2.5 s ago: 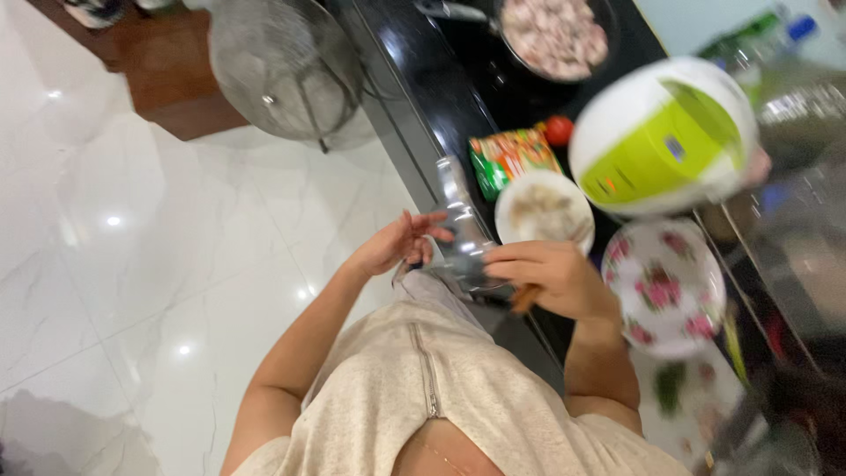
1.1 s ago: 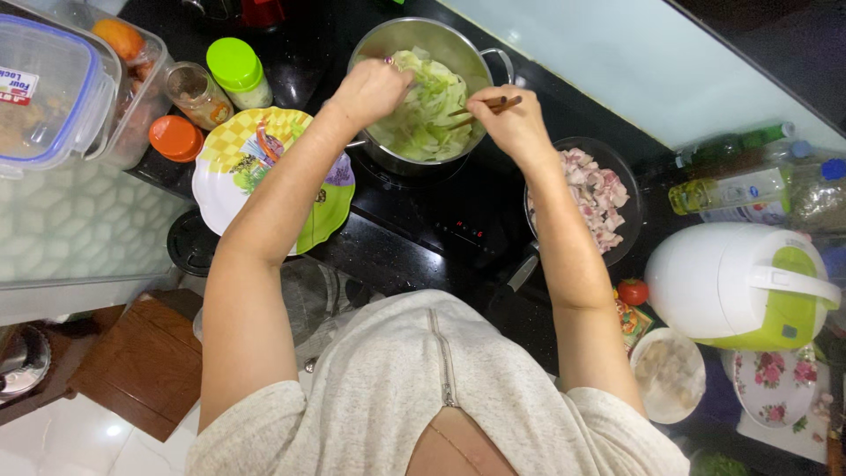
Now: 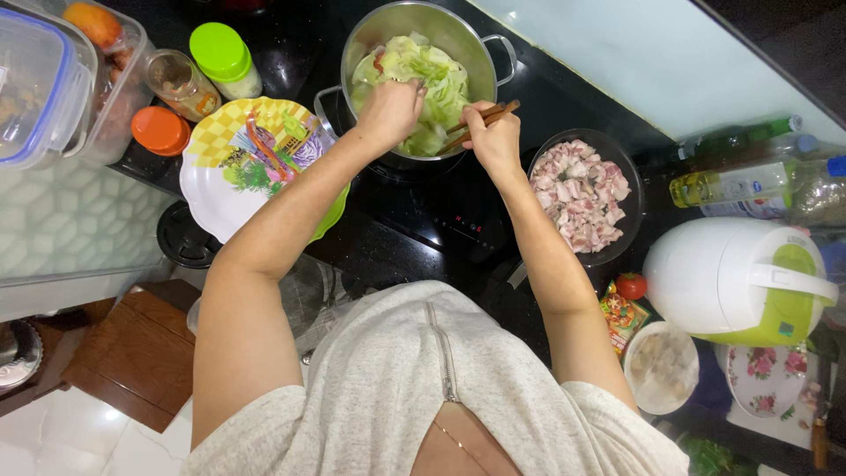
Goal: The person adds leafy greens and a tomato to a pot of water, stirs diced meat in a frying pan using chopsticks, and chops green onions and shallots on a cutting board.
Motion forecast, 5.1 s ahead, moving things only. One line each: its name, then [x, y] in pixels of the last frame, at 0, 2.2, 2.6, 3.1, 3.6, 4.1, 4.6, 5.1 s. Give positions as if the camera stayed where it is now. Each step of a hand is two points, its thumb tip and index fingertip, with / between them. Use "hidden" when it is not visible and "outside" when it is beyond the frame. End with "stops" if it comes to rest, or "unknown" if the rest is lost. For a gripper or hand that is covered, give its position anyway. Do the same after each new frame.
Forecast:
brown wooden chopsticks: [478, 124] [327, 110] [318, 134] [326, 153] [320, 189] [354, 196] [365, 228] [363, 204]
metal serving spoon: hidden hidden [254, 162] [218, 164] [235, 191] [204, 193] [215, 198] [210, 187]
boiled cabbage leaves: [420, 93] [429, 100] [277, 170] [269, 180] [281, 202] [266, 188] [268, 180] [268, 180]
left hand: [424, 94]/[415, 97] [288, 109]/[280, 107] [252, 168]/[251, 152] [221, 181]/[225, 168] [243, 216]/[241, 207] [208, 225]/[202, 214] [216, 229]/[209, 219] [200, 219]/[196, 212]
right hand: [466, 109]/[461, 114] [331, 60]/[327, 84] [297, 120]/[307, 131] [339, 153]/[330, 149] [329, 197]/[322, 190] [354, 196]/[352, 196] [356, 230]/[358, 230] [367, 198]/[365, 203]

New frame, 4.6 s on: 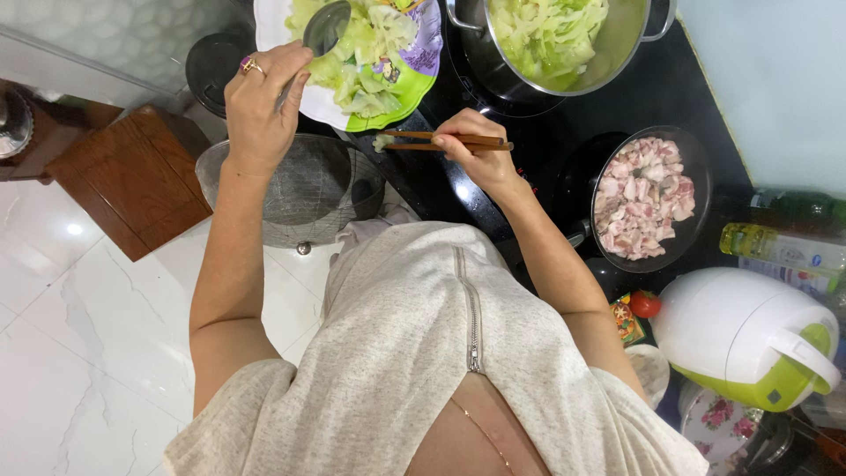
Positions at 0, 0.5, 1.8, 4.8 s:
brown wooden chopsticks: [447, 140] [463, 111] [633, 45] outside
metal serving spoon: [322, 32] [321, 16] outside hidden
boiled cabbage leaves: [364, 56] [364, 56] [364, 56] [388, 32]
left hand: [309, 69]/[307, 53] [297, 49]/[297, 39] [522, 5]/[511, 3] outside
right hand: [437, 139]/[437, 140] [471, 105]/[464, 111] [623, 34]/[618, 30] outside

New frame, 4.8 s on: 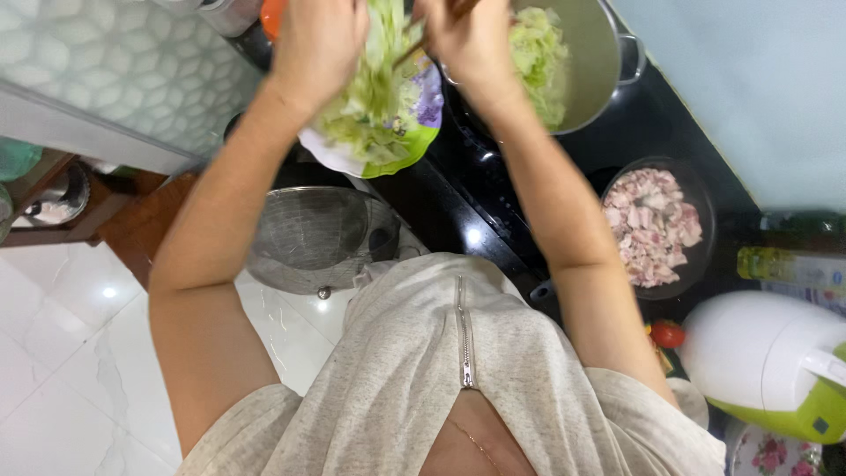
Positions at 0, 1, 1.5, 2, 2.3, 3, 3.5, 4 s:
brown wooden chopsticks: [434, 33] [592, 61] [564, 57] [590, 25] [578, 47] [594, 67] [578, 86] [594, 54]
metal serving spoon: hidden [322, 59] [457, 4] [507, 39] [495, 28] [481, 54] [517, 52] hidden
left hand: [365, 8]/[359, 6] [318, 100]/[315, 91] [414, 43]/[429, 26] [499, 44]/[500, 41] [486, 43]/[486, 43] [487, 57]/[477, 61] [517, 62]/[509, 61] [536, 53]/[527, 61]
right hand: outside/[427, 9] [615, 41]/[595, 40] [575, 38]/[566, 36] [571, 16]/[570, 9] [562, 51]/[558, 46] [584, 56]/[581, 57] [568, 66]/[561, 74] [588, 31]/[576, 44]

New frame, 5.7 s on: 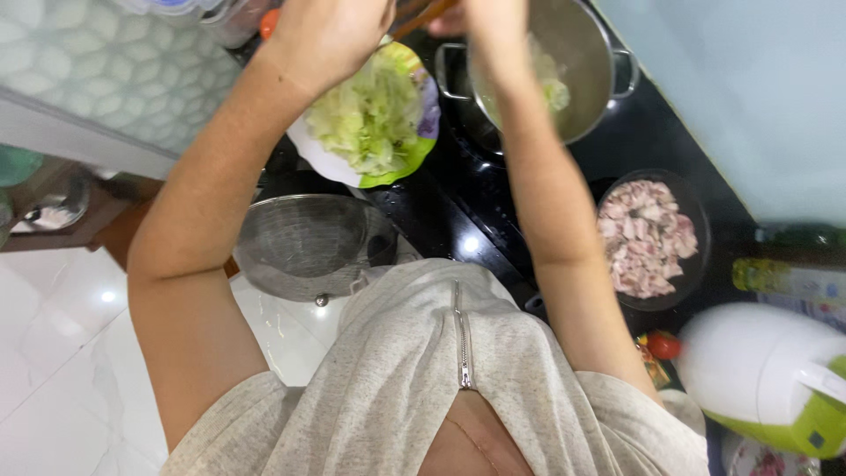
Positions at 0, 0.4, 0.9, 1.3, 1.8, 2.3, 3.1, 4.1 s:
brown wooden chopsticks: [423, 17] [420, 81] [414, 96] [409, 119] [572, 60] [580, 103] [553, 107] [579, 105]
metal serving spoon: hidden [356, 52] [322, 69] [309, 83] [500, 54] [488, 76] [491, 69] hidden
boiled cabbage leaves: [366, 112] [363, 115] [364, 119] [361, 111] [347, 95] stops
left hand: [373, 18]/[367, 17] [349, 82]/[355, 74] [308, 122]/[328, 99] [307, 133]/[310, 112] [482, 84]/[500, 68] [484, 81]/[494, 77] [485, 64]/[494, 56] [512, 84]/[496, 94]
right hand: outside [428, 61]/[416, 73] [413, 99]/[409, 94] [408, 130]/[406, 113] [563, 52]/[567, 40] [570, 101]/[570, 97] [531, 105]/[526, 104] [569, 82]/[561, 93]

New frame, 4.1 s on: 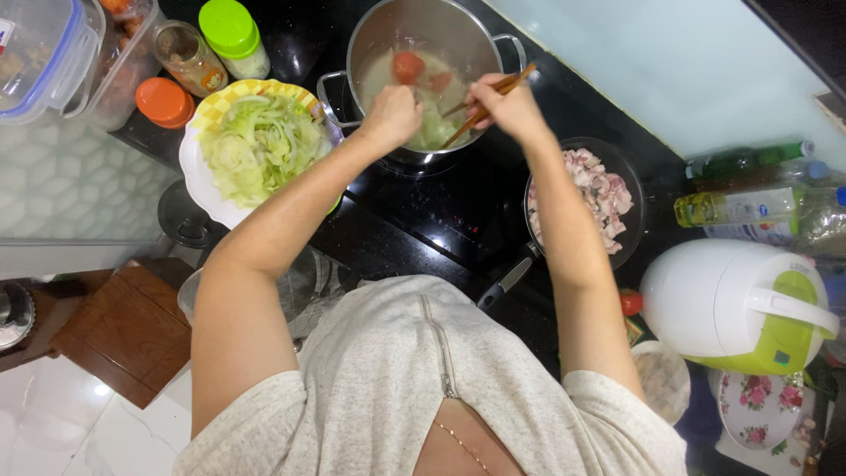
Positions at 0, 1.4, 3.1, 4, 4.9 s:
brown wooden chopsticks: [486, 104] [497, 89] [294, 93] [312, 150] [464, 83]
metal serving spoon: hidden hidden hidden [222, 145] [397, 68]
boiled cabbage leaves: [262, 145] [262, 145] [296, 145] [280, 156] [282, 135]
left hand: [421, 98]/[410, 109] [464, 90]/[455, 91] [250, 104]/[244, 103] [226, 157]/[222, 153] [399, 94]/[400, 80]
right hand: [471, 86]/[467, 97] [491, 64]/[485, 78] [291, 67]/[299, 76] [318, 148]/[314, 150] [459, 82]/[458, 79]

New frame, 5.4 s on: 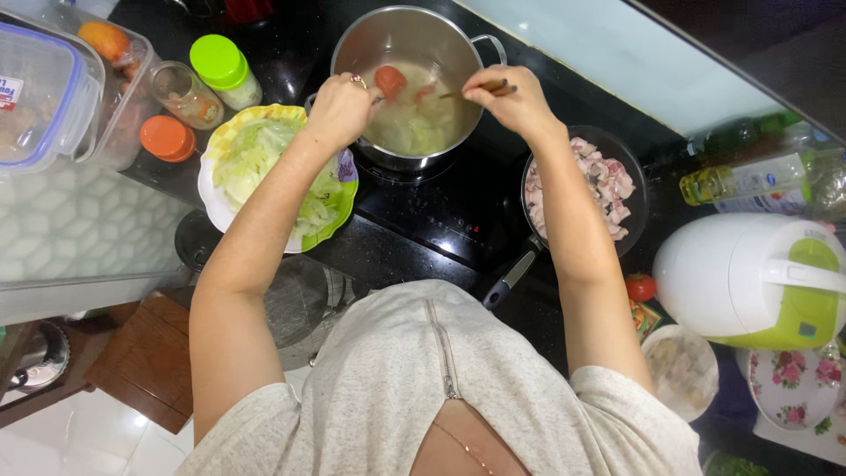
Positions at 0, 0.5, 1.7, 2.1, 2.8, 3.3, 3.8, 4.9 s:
brown wooden chopsticks: [480, 91] [466, 111] [472, 90] [469, 91] [469, 91] [466, 107] [498, 60] [324, 80]
metal serving spoon: [374, 99] [399, 114] [386, 127] [364, 120] [388, 105] [400, 105] hidden hidden
boiled red tomato: [389, 81] [389, 81] [389, 81] [380, 91] [377, 119] stops
left hand: [378, 109]/[375, 102] [398, 110]/[399, 112] [378, 105]/[382, 104] [352, 87]/[357, 87] [391, 90]/[392, 101] [404, 87]/[402, 112] [446, 81]/[442, 78] [272, 97]/[269, 99]
right hand: [465, 99]/[463, 94] [456, 116]/[453, 113] [460, 80]/[462, 86] [458, 95]/[456, 93] [455, 87]/[460, 88] [454, 90]/[456, 99] [487, 36]/[479, 48] [318, 39]/[323, 61]

